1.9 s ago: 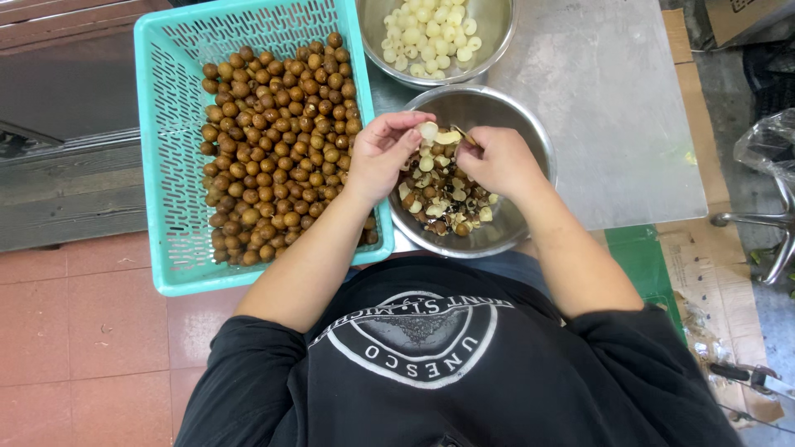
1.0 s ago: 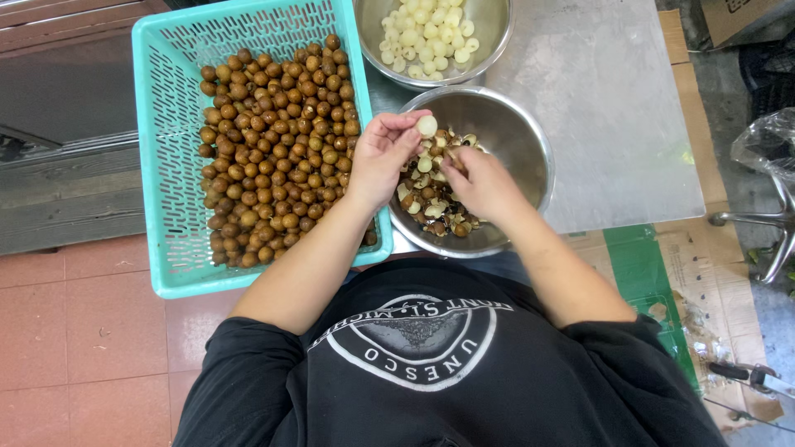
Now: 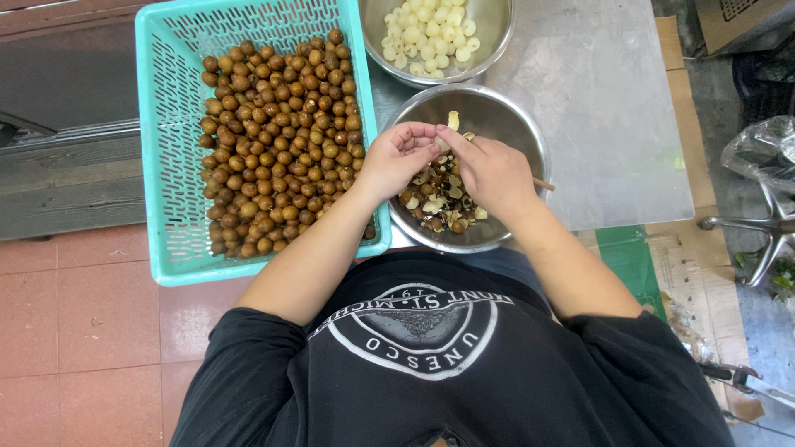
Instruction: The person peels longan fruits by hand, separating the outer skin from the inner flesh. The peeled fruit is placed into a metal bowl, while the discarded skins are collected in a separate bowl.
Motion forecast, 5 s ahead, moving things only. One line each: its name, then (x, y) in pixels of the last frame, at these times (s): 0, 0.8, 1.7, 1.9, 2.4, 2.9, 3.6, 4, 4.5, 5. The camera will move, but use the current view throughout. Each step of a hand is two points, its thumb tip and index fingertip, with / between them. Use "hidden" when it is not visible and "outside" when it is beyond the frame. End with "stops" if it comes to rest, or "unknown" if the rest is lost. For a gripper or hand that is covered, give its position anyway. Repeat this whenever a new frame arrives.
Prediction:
small wooden-handled pitting knife: (509, 170) (440, 141) (461, 115) (482, 131) (470, 170) (456, 178) (503, 180) (495, 121) (458, 163) (458, 166)
longan fruit: (441, 143) (426, 123) hidden hidden hidden hidden hidden hidden hidden hidden
longan fruit: hidden hidden hidden hidden hidden (384, 130) (423, 151) (433, 190) (435, 146) (434, 150)
left hand: (433, 149)/(436, 136) (414, 140)/(418, 116) (337, 165)/(332, 132) (281, 191)/(284, 166) (324, 126)/(311, 119) (367, 137)/(373, 125) (419, 153)/(429, 142) (434, 186)/(441, 186) (426, 157)/(436, 132) (434, 163)/(438, 135)
right hand: (459, 157)/(440, 128) (437, 136)/(426, 106) (462, 122)/(462, 83) (483, 143)/(481, 104) (465, 180)/(457, 156) (444, 179)/(426, 153) (447, 166)/(428, 141) (486, 131)/(473, 116) (462, 170)/(456, 161) (457, 168)/(450, 159)

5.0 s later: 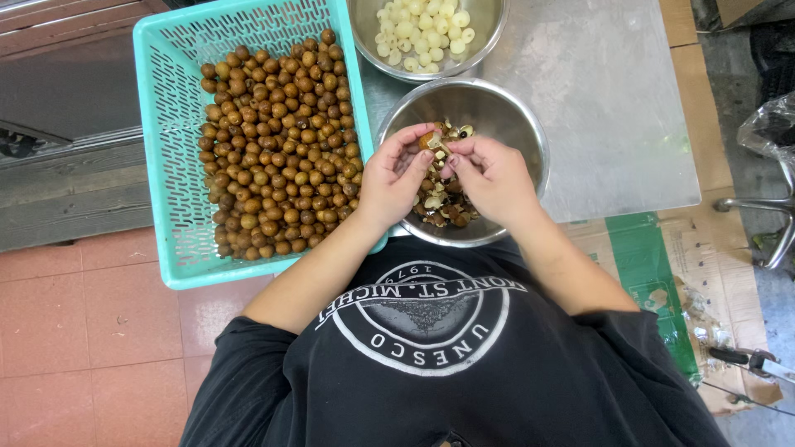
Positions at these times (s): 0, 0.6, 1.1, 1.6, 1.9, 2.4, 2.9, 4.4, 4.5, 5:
small wooden-handled pitting knife: (455, 156) (508, 177) (507, 168) (509, 165) (456, 152) (474, 243) (473, 170) (457, 156) (455, 158) (505, 159)
longan fruit: (430, 142) (431, 159) (433, 151) (436, 150) (442, 152) (410, 145) (426, 144) (431, 145) (433, 149) (425, 157)
left hand: (431, 155)/(433, 127) (431, 131)/(442, 167) (424, 145)/(429, 148) (429, 140)/(425, 160) (441, 149)/(440, 162) (401, 130)/(422, 145) (420, 138)/(427, 137) (428, 155)/(436, 138) (431, 159)/(436, 145) (431, 128)/(423, 173)
right hand: (454, 159)/(447, 150) (447, 169)/(462, 169) (446, 162)/(455, 158) (449, 168)/(458, 165) (453, 160)/(448, 145) (470, 205)/(454, 196) (468, 175)/(452, 155) (466, 163)/(454, 149) (453, 165)/(450, 150) (458, 164)/(444, 146)

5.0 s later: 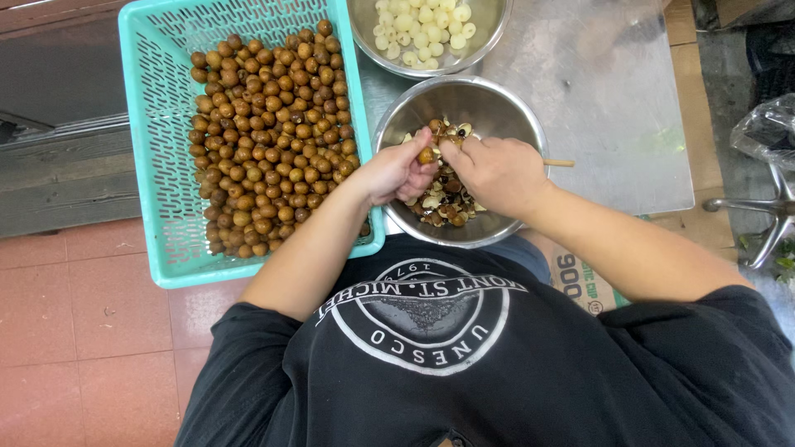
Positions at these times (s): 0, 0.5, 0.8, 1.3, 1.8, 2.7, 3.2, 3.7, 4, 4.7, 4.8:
small wooden-handled pitting knife: (507, 156) (511, 154) (455, 163) (463, 151) (467, 147) (476, 141) (488, 140) (455, 174) (448, 184) (455, 186) (455, 184)
longan fruit: (426, 154) (435, 150) (444, 163) (433, 148) (439, 138) (437, 139) (422, 145) (439, 165) (441, 177) stops
left hand: (432, 125)/(424, 170) (432, 135)/(433, 164) (443, 152)/(435, 172) (427, 136)/(432, 153) (439, 153)/(447, 126) (432, 156)/(432, 125) (416, 147)/(422, 133) (426, 172)/(433, 152) (424, 170)/(432, 163) stops
right hand: (459, 161)/(446, 143) (458, 161)/(447, 145) (456, 169)/(454, 180) (459, 154)/(454, 166) (451, 149)/(450, 137) (460, 150)/(453, 135) (471, 150)/(465, 145) (457, 184)/(444, 159) (460, 190)/(449, 169) (463, 194)/(453, 179) (465, 191)/(457, 175)

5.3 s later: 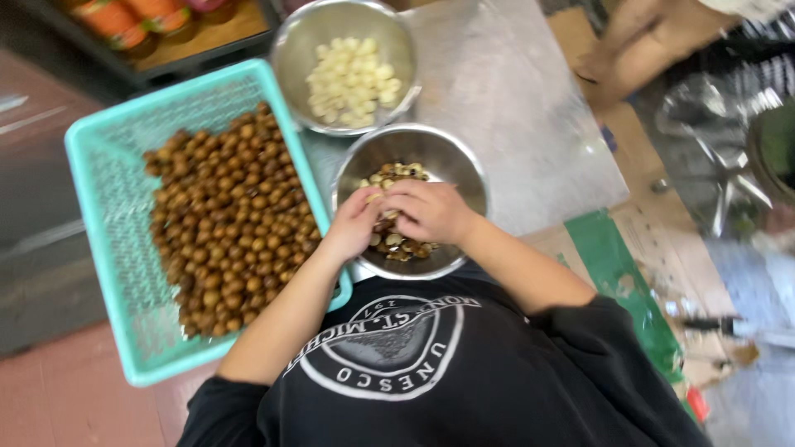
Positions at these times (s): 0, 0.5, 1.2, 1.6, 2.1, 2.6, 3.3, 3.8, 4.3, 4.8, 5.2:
small wooden-handled pitting knife: hidden hidden (401, 163) (399, 174) (394, 171) (397, 180) (400, 192) (436, 195) (440, 192) (413, 190) (396, 188)
longan fruit: (376, 199) (375, 199) (369, 189) (376, 191) (373, 182) (354, 83) hidden hidden hidden hidden hidden
longan fruit: hidden hidden hidden hidden hidden hidden (289, 184) (354, 182) (363, 186) (387, 213) (368, 179)
left hand: (382, 201)/(388, 197) (378, 196)/(386, 195) (359, 187)/(356, 180) (366, 187)/(366, 177) (368, 177)/(375, 172) (373, 199)/(376, 178) (289, 191)/(289, 173) (347, 184)/(360, 164) (359, 181)/(372, 170) (384, 210)/(394, 211) (361, 185)/(366, 161)
right hand: (401, 216)/(389, 205) (389, 218)/(374, 209) (392, 180)/(390, 171) (376, 193)/(382, 187) (372, 190)/(378, 186) (363, 97)/(368, 78) (399, 186)/(384, 172) (379, 197)/(354, 167) (382, 197)/(360, 176) (394, 185)/(380, 171) (400, 199)/(399, 183)

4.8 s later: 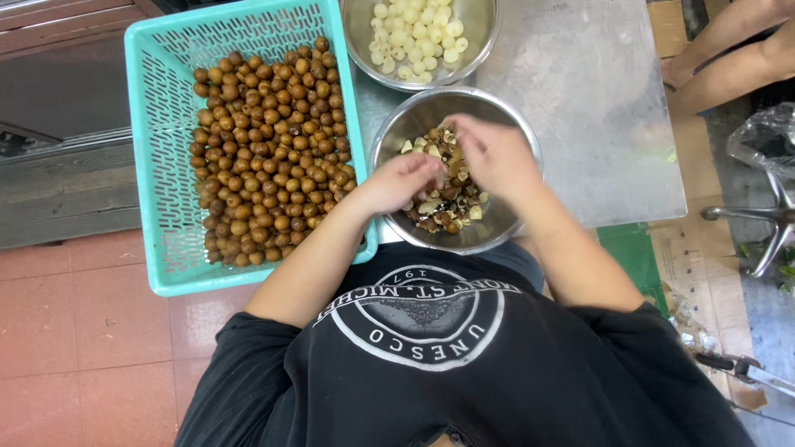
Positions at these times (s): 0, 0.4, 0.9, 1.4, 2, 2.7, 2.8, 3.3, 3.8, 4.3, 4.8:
small wooden-handled pitting knife: (479, 152) (457, 148) (455, 151) (499, 173) (511, 159) (445, 170) (443, 172) (477, 144) (461, 147) (479, 137) (466, 156)
longan fruit: (437, 174) (429, 132) (427, 130) (432, 147) (435, 145) (431, 154) (431, 157) (437, 153) (437, 147) (433, 135) (429, 143)
left hand: (436, 169)/(444, 173) (422, 137)/(430, 113) (427, 145)/(426, 117) (425, 139)/(433, 140) (433, 154)/(437, 135) (422, 146)/(422, 171) (420, 140)/(429, 167) (432, 160)/(435, 143) (434, 156)/(439, 137) (430, 153)/(428, 124) (427, 153)/(427, 128)
right hand: (457, 143)/(445, 125) (460, 160)/(461, 143) (452, 149)/(448, 146) (442, 159)/(453, 156) (454, 155)/(465, 151) (445, 174)/(446, 176) (445, 171)/(442, 184) (470, 155)/(467, 148) (451, 146)/(449, 136) (457, 146)/(453, 123) (458, 157)/(448, 137)

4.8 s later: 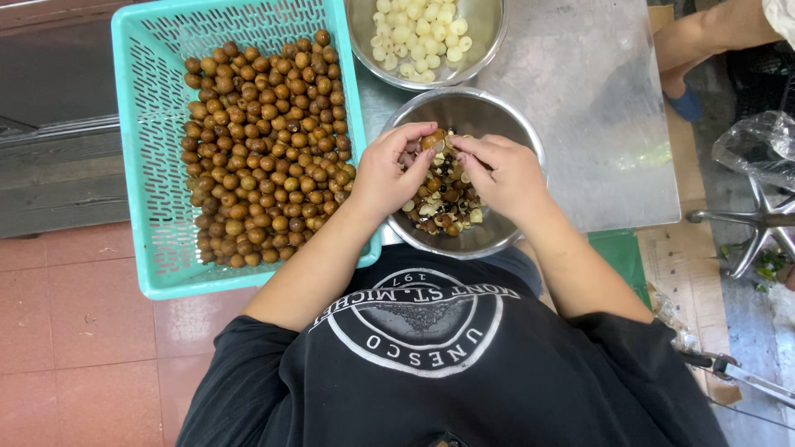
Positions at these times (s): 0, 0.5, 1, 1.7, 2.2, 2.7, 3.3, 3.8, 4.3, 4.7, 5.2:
small wooden-handled pitting knife: (470, 156) (516, 171) (498, 179) (452, 151) (453, 145) (464, 157) (499, 169) (498, 165) (486, 156) (478, 149) (480, 179)
left hand: (430, 153)/(431, 127) (433, 154)/(435, 133) (428, 150)/(429, 141) (429, 147)/(428, 132) (423, 143)/(427, 132) (422, 143)/(426, 120) (427, 151)/(434, 144) (417, 151)/(423, 146) (450, 158)/(463, 129) (335, 68)/(332, 45) (288, 141)/(291, 128)
right hand: (462, 157)/(452, 137) (454, 161)/(443, 140) (449, 159)/(438, 140) (449, 155)/(442, 127) (452, 151)/(440, 144) (455, 160)/(452, 142) (456, 163)/(437, 138) (456, 164)/(432, 144) (502, 43)/outside (474, 162)/(482, 115) (472, 186)/(483, 140)

